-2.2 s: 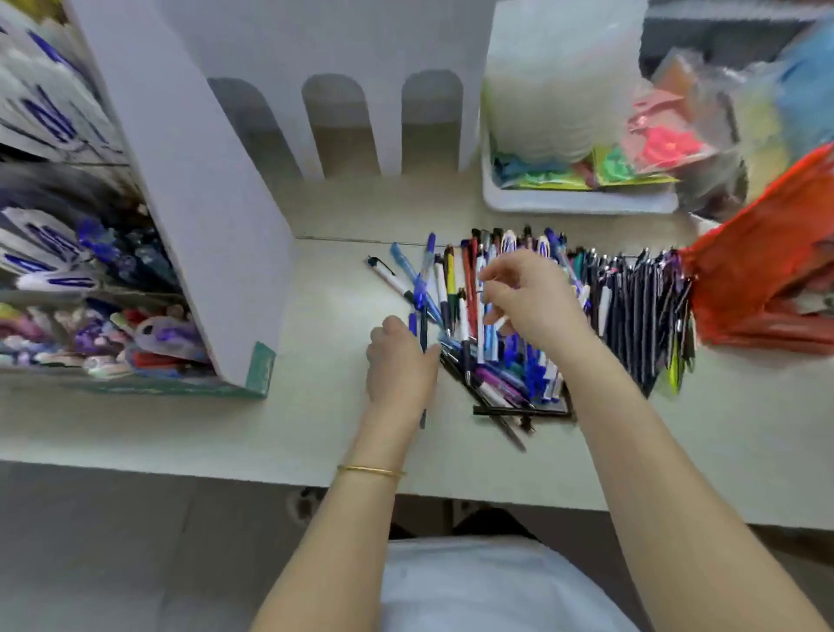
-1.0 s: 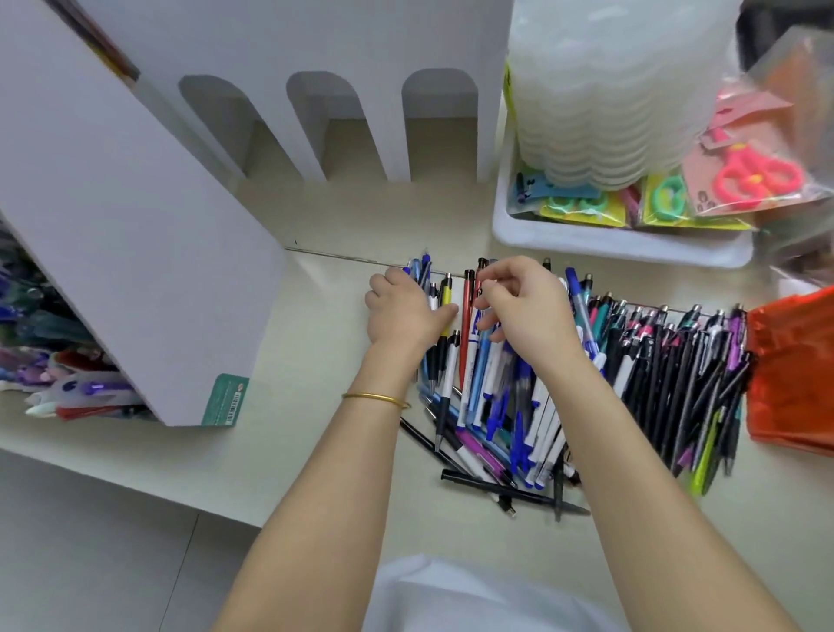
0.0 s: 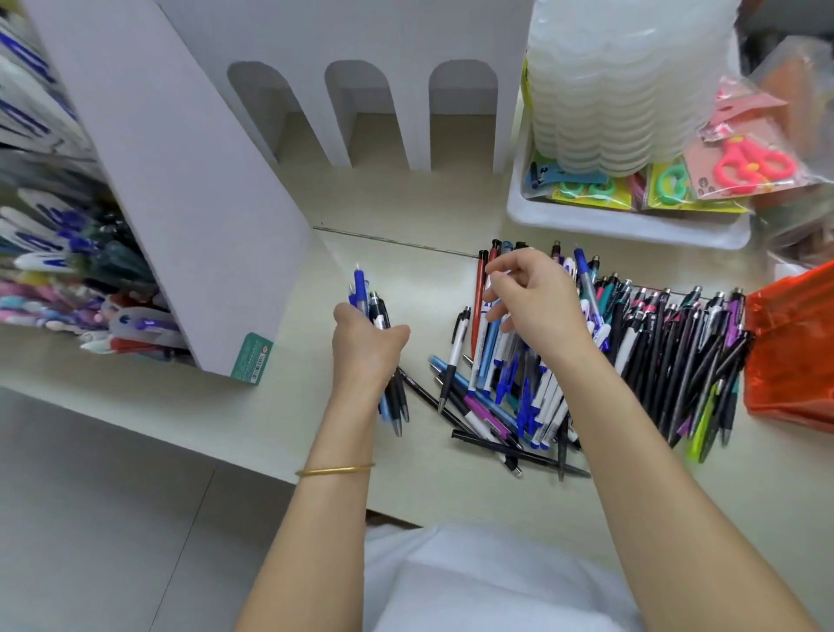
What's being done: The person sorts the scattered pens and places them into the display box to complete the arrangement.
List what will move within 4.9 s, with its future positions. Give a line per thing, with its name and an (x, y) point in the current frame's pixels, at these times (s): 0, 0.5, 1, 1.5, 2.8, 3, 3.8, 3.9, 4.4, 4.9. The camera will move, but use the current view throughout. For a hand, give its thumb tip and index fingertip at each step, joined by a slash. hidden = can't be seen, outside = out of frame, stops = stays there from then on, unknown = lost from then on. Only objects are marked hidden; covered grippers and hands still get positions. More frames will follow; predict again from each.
bunch of assorted pens: (378, 345) (436, 363) (454, 342) (405, 327) (386, 300) (372, 295) (338, 331) (338, 318) (358, 302) (363, 295)
black capped pen: (519, 453) (519, 453) (519, 453) (519, 453) (484, 467) (464, 424) (409, 352) (393, 334) (392, 317) hidden
left hand: (398, 327)/(370, 317) (462, 357)/(415, 341) (464, 358)/(435, 323) (409, 331)/(391, 301) (390, 298)/(368, 278) (377, 296)/(352, 279) (352, 310)/(330, 303) (359, 310)/(338, 294) (376, 307)/(355, 274) (381, 301)/(367, 256)
right hand: (502, 271)/(487, 263) (505, 308)/(488, 301) (497, 345)/(484, 345) (492, 345)/(482, 348) (482, 455)/(472, 456) (463, 432)/(464, 427) (393, 353)/(397, 356) (374, 324)/(378, 339) (352, 336)/(377, 305) (351, 327)/(341, 290)

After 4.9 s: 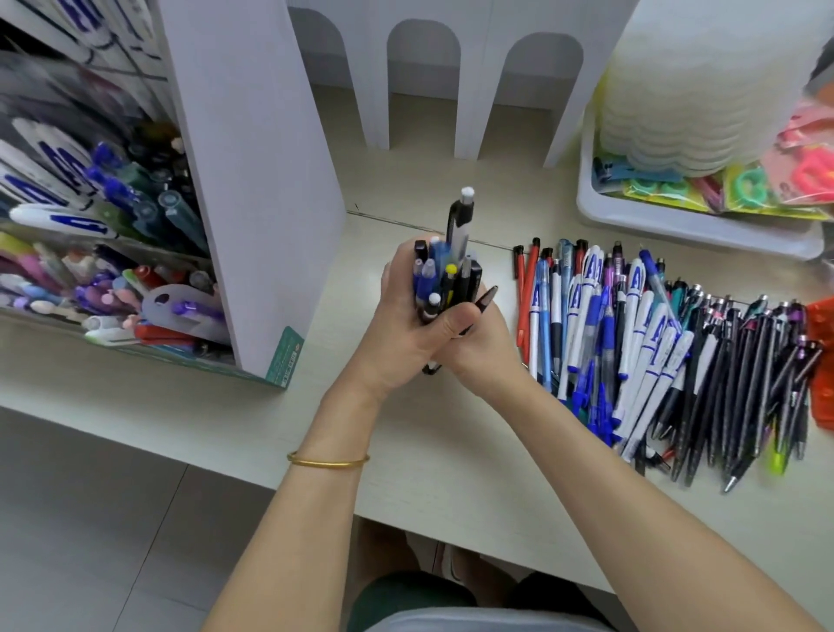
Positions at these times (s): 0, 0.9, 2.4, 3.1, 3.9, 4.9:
bunch of assorted pens: (443, 287) (443, 299) (453, 321) (456, 343) (195, 477) outside
light blue pens: hidden hidden hidden (535, 301) (224, 453) outside
left hand: (494, 291)/(455, 240) (477, 323)/(467, 280) (480, 291)/(470, 288) (482, 308)/(482, 310) (173, 438)/(217, 404) outside
right hand: (413, 324)/(406, 280) (418, 314)/(424, 287) (564, 320)/(551, 303) (542, 310)/(544, 295) (208, 444)/(218, 465) outside

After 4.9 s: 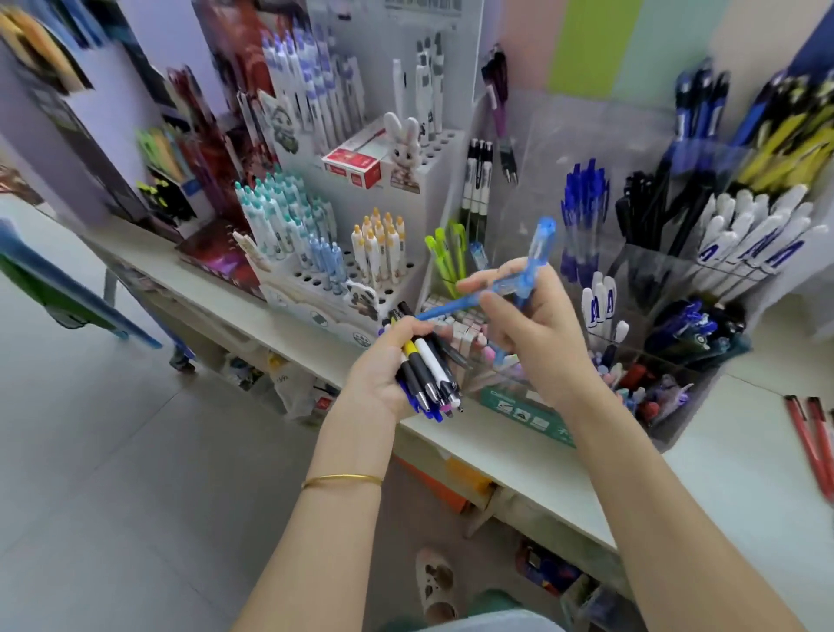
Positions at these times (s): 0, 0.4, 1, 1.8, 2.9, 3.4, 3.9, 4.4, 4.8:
bunch of assorted pens: (424, 365) (437, 331) (440, 317) (441, 315) (437, 342) (432, 340) (417, 324) (424, 321) (427, 323)
light blue pens: (502, 287) (539, 221) (497, 204) (482, 195) (503, 193) (545, 206) (493, 208) (491, 249) (460, 217)
white pens with black grips: hidden hidden hidden hidden hidden (483, 273) (464, 254) (468, 252) (471, 252)
left hand: (435, 326)/(447, 334) (460, 313)/(469, 308) (467, 318)/(474, 309) (471, 320)/(474, 303) (472, 345)/(493, 329) (460, 345)/(474, 334) (446, 327)/(463, 310) (453, 320)/(467, 303) (456, 324)/(466, 308)
right hand: (477, 295)/(484, 285) (549, 225)/(552, 213) (530, 231)/(524, 222) (485, 217)/(488, 233) (561, 194)/(547, 220) (635, 214)/(618, 212) (538, 219)/(536, 218) (501, 259)/(525, 262) (526, 227)/(521, 210)

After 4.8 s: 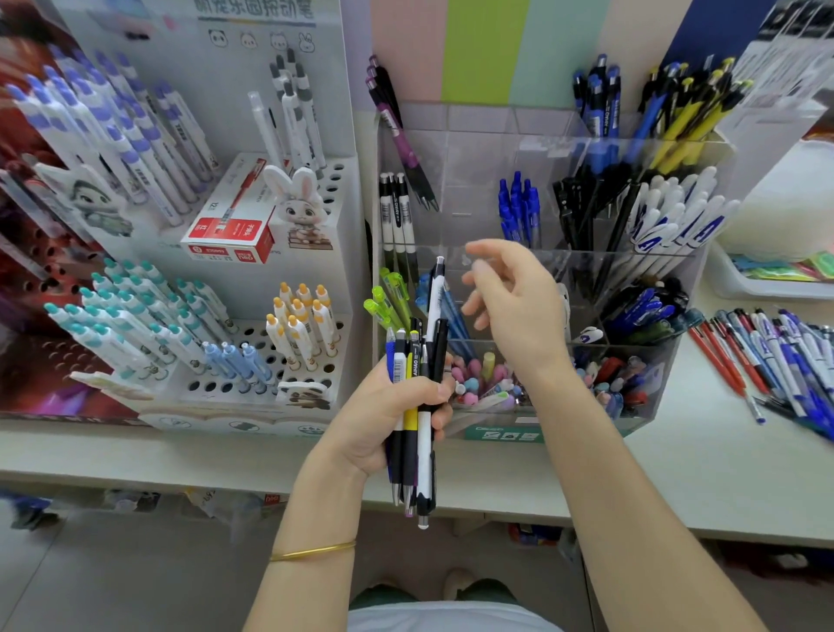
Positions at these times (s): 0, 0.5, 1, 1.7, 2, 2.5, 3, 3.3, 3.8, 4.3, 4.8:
bunch of assorted pens: (416, 410) (417, 416) (428, 367) (442, 350) (447, 350) (422, 361) (405, 364) (396, 333) (397, 324) (415, 346) (443, 376)
white pens with black grips: (434, 310) (479, 268) (463, 333) (473, 322) (473, 306) (538, 263) (533, 286) (515, 203) (417, 206) (432, 224) (432, 224)
black pens: hidden hidden hidden hidden hidden hidden hidden hidden hidden (430, 319) (534, 325)
left hand: (452, 401)/(451, 375) (464, 398)/(465, 381) (441, 321)/(448, 323) (445, 293)/(439, 294) (452, 283)/(457, 287) (451, 337)/(451, 303) (431, 333)/(433, 300) (424, 300)/(423, 275) (425, 286)/(421, 262) (451, 314)/(460, 301) (476, 352)/(487, 328)
right hand: (480, 262)/(468, 245) (497, 222)/(485, 241) (472, 346)/(483, 337) (490, 333)/(501, 311) (476, 318)/(485, 290) (544, 262)/(568, 252) (552, 243)/(556, 219) (540, 148)/(560, 120) (390, 202)/(413, 154) (393, 263)/(403, 242) (500, 249)/(503, 266)

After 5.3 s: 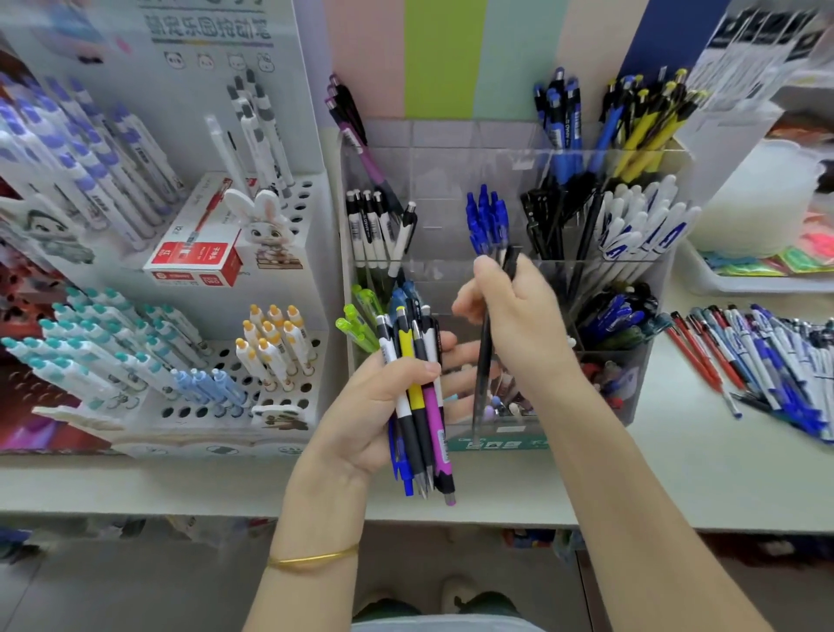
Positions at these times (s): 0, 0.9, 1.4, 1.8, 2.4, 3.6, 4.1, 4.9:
bunch of assorted pens: (416, 397) (444, 417) (470, 399) (495, 355) (493, 358) (409, 315) (403, 346) (414, 390)
black pens: (490, 336) (627, 282) (640, 269) (690, 169) (571, 212) stops
dark blue translucent pens: hidden hidden hidden hidden hidden (396, 308) (403, 346) (414, 390)
left hand: (460, 382)/(466, 344) (497, 393)/(504, 371) (511, 351)/(503, 344) (534, 307)/(525, 304) (523, 296)/(521, 304) (433, 316)/(448, 298) (422, 346)/(420, 339) (448, 385)/(451, 366)
right hand: (480, 259)/(466, 290) (626, 206)/(617, 231) (631, 204)/(604, 253) (667, 112)/(652, 154) (553, 191)/(577, 186) (447, 320)/(423, 358) (390, 267)/(363, 225) (416, 306)/(421, 293)

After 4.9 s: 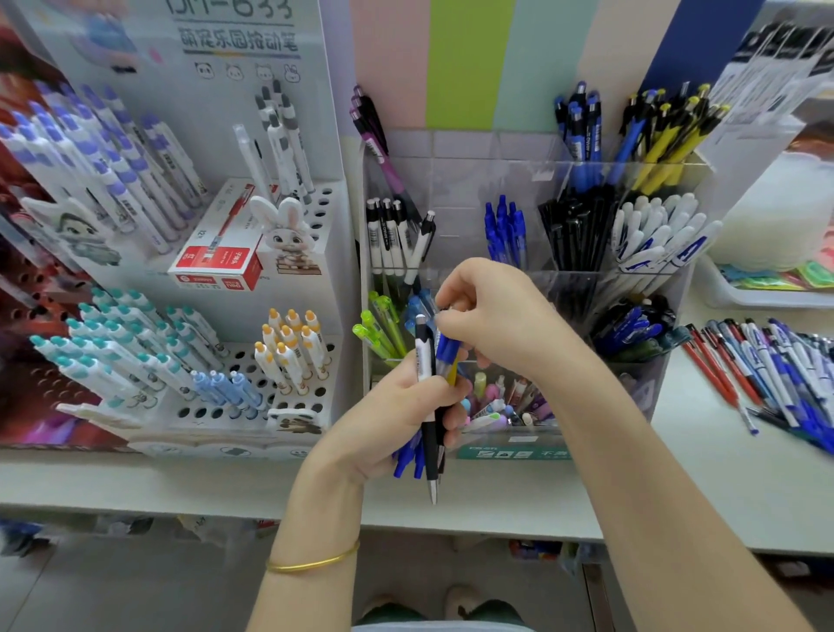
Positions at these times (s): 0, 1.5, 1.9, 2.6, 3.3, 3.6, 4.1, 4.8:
bunch of assorted pens: (430, 397) (385, 309) (439, 276) (444, 309) (428, 334) (425, 334) (436, 334) (426, 387)
dark blue translucent pens: (430, 397) (449, 319) (485, 296) (516, 230) (505, 232) (509, 237) stops
left hand: (465, 394)/(467, 375) (427, 285)/(419, 285) (501, 277)/(491, 267) (476, 307)/(488, 267) (459, 326)/(471, 297) (452, 322)/(465, 297) (462, 321)/(482, 297) (463, 388)/(475, 370)
right hand: (434, 314)/(439, 302) (488, 344)/(485, 322) (477, 314)/(484, 292) (507, 231)/(528, 197) (518, 198)/(519, 188) (511, 234)/(527, 198) (530, 233)/(517, 203) (417, 313)/(415, 305)

